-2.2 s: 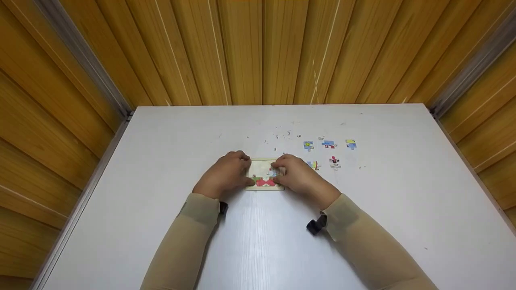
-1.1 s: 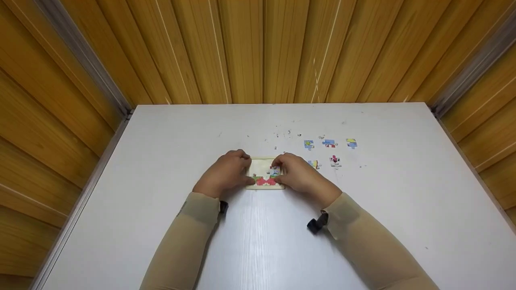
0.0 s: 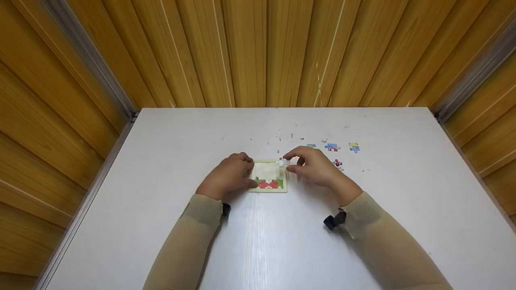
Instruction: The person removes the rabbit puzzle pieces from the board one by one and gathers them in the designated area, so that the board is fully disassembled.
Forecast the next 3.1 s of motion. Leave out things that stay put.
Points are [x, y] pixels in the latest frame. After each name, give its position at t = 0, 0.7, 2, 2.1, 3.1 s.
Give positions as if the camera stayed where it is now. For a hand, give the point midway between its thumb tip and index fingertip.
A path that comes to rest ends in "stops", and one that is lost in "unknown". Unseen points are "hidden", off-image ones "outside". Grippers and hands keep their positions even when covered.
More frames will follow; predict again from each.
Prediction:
white and pale blue puzzle piece: [283, 164] [314, 159] [357, 162] [357, 162] [360, 166]
right hand: [290, 167] [320, 163] [363, 165] [364, 165] [368, 168]

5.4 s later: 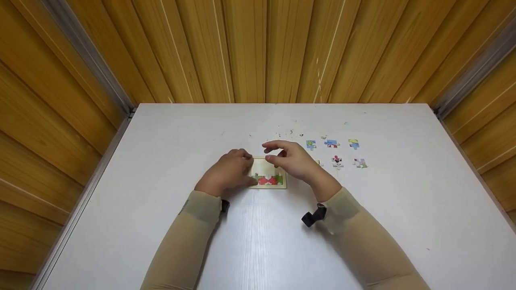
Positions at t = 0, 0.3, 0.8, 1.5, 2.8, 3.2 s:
right hand: [268, 155] [265, 165] [262, 180] [261, 182] [263, 180] [271, 179]

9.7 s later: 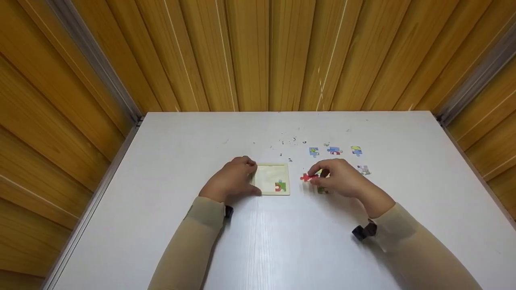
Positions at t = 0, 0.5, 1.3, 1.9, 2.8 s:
red puzzle piece: [308, 177] [338, 179] [345, 186] stops
right hand: [314, 183] [344, 185] [352, 193] [353, 194] [327, 172]

